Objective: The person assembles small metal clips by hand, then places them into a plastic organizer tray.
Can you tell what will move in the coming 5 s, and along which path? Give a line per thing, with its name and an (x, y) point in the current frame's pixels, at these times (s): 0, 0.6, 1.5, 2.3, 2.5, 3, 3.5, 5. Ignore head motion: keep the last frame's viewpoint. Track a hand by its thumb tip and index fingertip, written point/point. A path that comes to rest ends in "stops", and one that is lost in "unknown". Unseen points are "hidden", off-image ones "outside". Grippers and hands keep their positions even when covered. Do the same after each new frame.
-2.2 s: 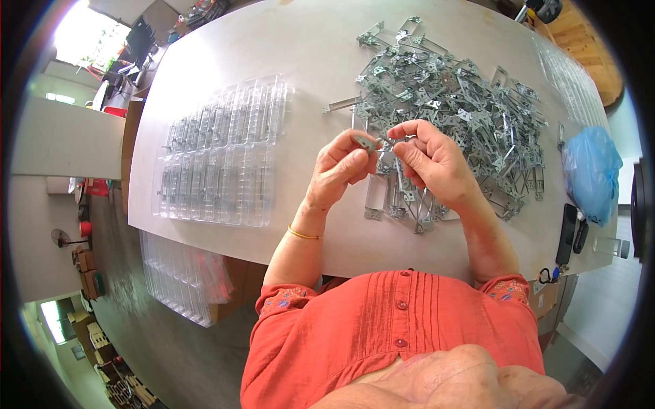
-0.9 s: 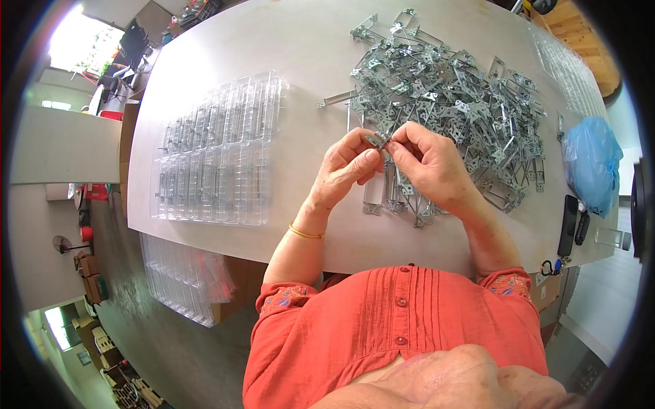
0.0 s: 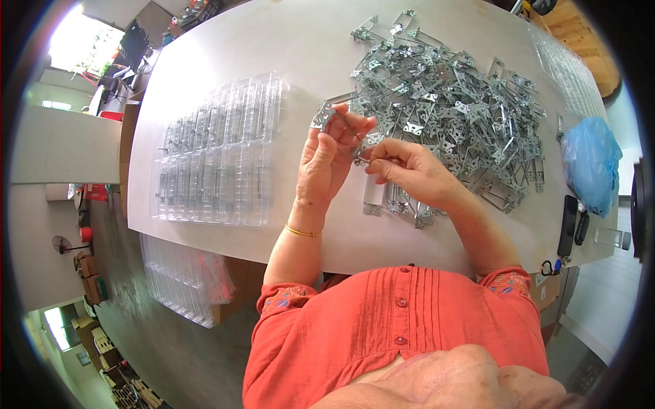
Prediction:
metal clip with perforated end plates: (343, 131) (374, 156) (377, 147) (388, 154) (393, 167) (369, 139) (382, 147) (380, 138)
small metal pin tool: (365, 161) (381, 149) (407, 130) (397, 129) (396, 129) (392, 129) (395, 132) hidden
left hand: (322, 137)/(344, 104) (344, 140)/(372, 147) (373, 150)/(381, 158) (388, 175)/(387, 174) (387, 172)/(388, 175) (360, 144)/(373, 156) (378, 159)/(378, 165) (379, 156)/(375, 154)
right hand: (375, 163)/(371, 165) (409, 153)/(412, 150) (412, 137)/(415, 130) (406, 132)/(404, 133) (417, 115)/(414, 117) (404, 133)/(402, 136) (406, 131)/(401, 135) (415, 128)/(413, 133)

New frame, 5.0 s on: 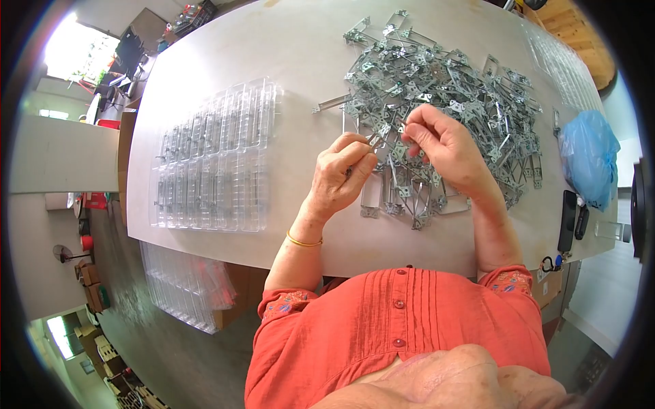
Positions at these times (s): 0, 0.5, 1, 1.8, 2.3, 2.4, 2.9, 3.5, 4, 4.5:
metal clip with perforated end plates: (375, 141) (388, 139) (396, 146) (200, 150) (208, 135) (209, 135) hidden hidden hidden hidden
left hand: (374, 159)/(369, 157) (374, 156)/(377, 150) (370, 167)/(382, 162) (199, 148)/(202, 146) (207, 141)/(212, 137) (208, 140)/(212, 136) (274, 147)/(259, 149) unknown
right hand: (409, 129)/(407, 135) (407, 123)/(400, 123) (425, 116)/(414, 118) (329, 281)/(330, 276) (331, 273)/(332, 268) (332, 273)/(332, 268) (333, 291)/(332, 283) (346, 294)/(345, 287) stops

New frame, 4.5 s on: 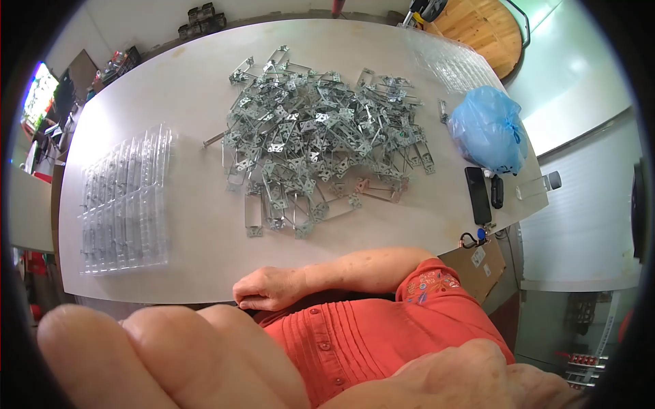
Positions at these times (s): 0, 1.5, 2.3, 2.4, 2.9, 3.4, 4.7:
left hand: (196, 390)/(128, 318) (394, 316)/(357, 302) (340, 299)/(332, 301) (334, 300)/(328, 306) (202, 256)/(198, 265) (230, 161)/(226, 173) (233, 114)/(230, 110)

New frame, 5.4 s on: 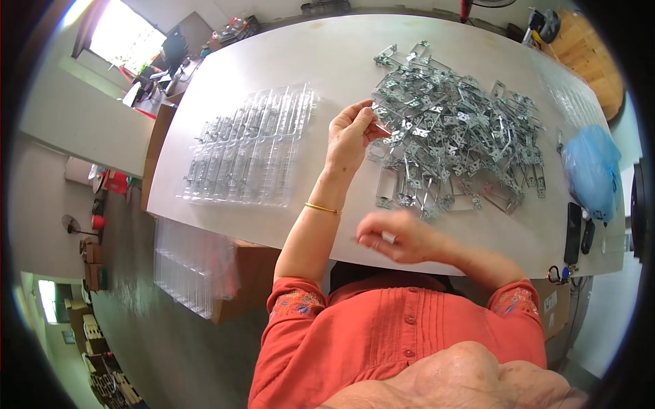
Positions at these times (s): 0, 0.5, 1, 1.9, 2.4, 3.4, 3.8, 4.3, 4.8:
metal clip with perforated end plates: (380, 125) (404, 141) (397, 138) (401, 144) (403, 144) (405, 149) (410, 149) (415, 159) (424, 176)
small metal pin tool: (354, 239) hidden hidden (416, 144) (416, 148) (424, 145) (420, 150) stops
left hand: (366, 108)/(373, 103) (382, 129)/(387, 123) (380, 137)/(374, 115) (387, 132)/(414, 153) (402, 145)/(408, 150) (394, 138)/(416, 157) (399, 144)/(415, 156) (414, 162)/(406, 173) (423, 175)/(418, 186)
right hand: (365, 242)/(363, 237) (431, 158)/(427, 153) (431, 129)/(424, 127) (425, 150)/(425, 151) (421, 157)/(424, 155) (431, 150)/(430, 152) (426, 155)/(427, 158) (432, 144)/(421, 151) (446, 139)/(447, 142)

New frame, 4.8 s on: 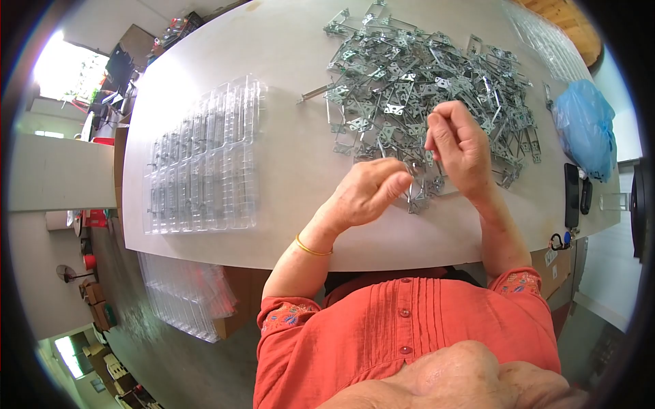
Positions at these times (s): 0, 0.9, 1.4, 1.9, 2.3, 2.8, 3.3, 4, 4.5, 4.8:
metal clip with perforated end plates: (407, 172) (387, 145) (388, 143) (370, 133) (369, 154) (385, 147) (393, 155) (370, 161) (379, 146) (397, 156)
left hand: (408, 174)/(401, 182) (383, 148)/(379, 161) (371, 133)/(390, 146) (356, 148)/(363, 112) (356, 137)/(385, 135) (376, 142)/(394, 146) (401, 167)/(389, 158) (367, 139)/(390, 149) (376, 146)/(391, 149) (393, 162)/(395, 161)
right hand: (430, 120)/(431, 123) (403, 151)/(403, 154) (408, 150)/(407, 147) (412, 133)/(407, 137) (412, 147)/(411, 147) (406, 160)/(407, 156) (405, 156)/(398, 150) (411, 147)/(410, 150) (405, 152)/(405, 148) (410, 138)/(400, 147)

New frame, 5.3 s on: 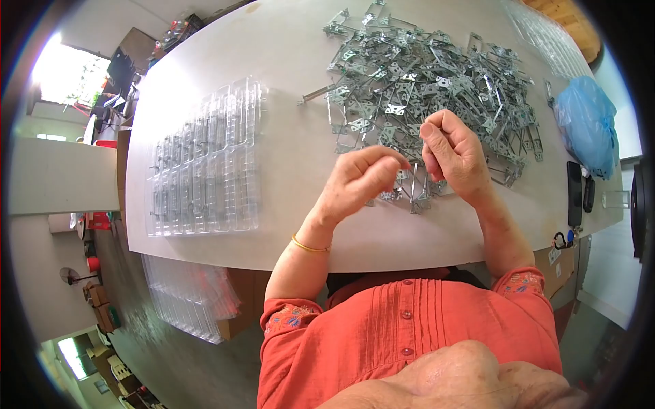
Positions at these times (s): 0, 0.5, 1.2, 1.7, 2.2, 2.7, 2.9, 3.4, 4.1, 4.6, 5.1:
metal clip with perforated end plates: (401, 169) (383, 146) (383, 143) (383, 167) (411, 138) (411, 162) (390, 191) (241, 229) (222, 214) hidden hidden
small metal pin tool: (396, 148) (392, 149) (400, 147) hidden hidden hidden hidden hidden (345, 261) (347, 277) hidden
left hand: (396, 161)/(406, 167) (378, 142)/(392, 154) (376, 139)/(387, 148) (371, 139)/(388, 149) (373, 140)/(383, 138) (375, 170)/(376, 171) (357, 209)/(356, 209) (234, 224)/(235, 224) (217, 208)/(213, 208) (289, 183)/(281, 179) (340, 124)/(333, 124)
right hand: (425, 128)/(423, 138) (403, 159)/(401, 163) (410, 151)/(409, 156) (414, 144)/(409, 143) (450, 120)/(443, 118) (454, 134)/(442, 129) (436, 155)/(425, 155) (362, 238)/(359, 238) (355, 263)/(354, 262) (360, 276)/(361, 273) (361, 278)/(363, 273)

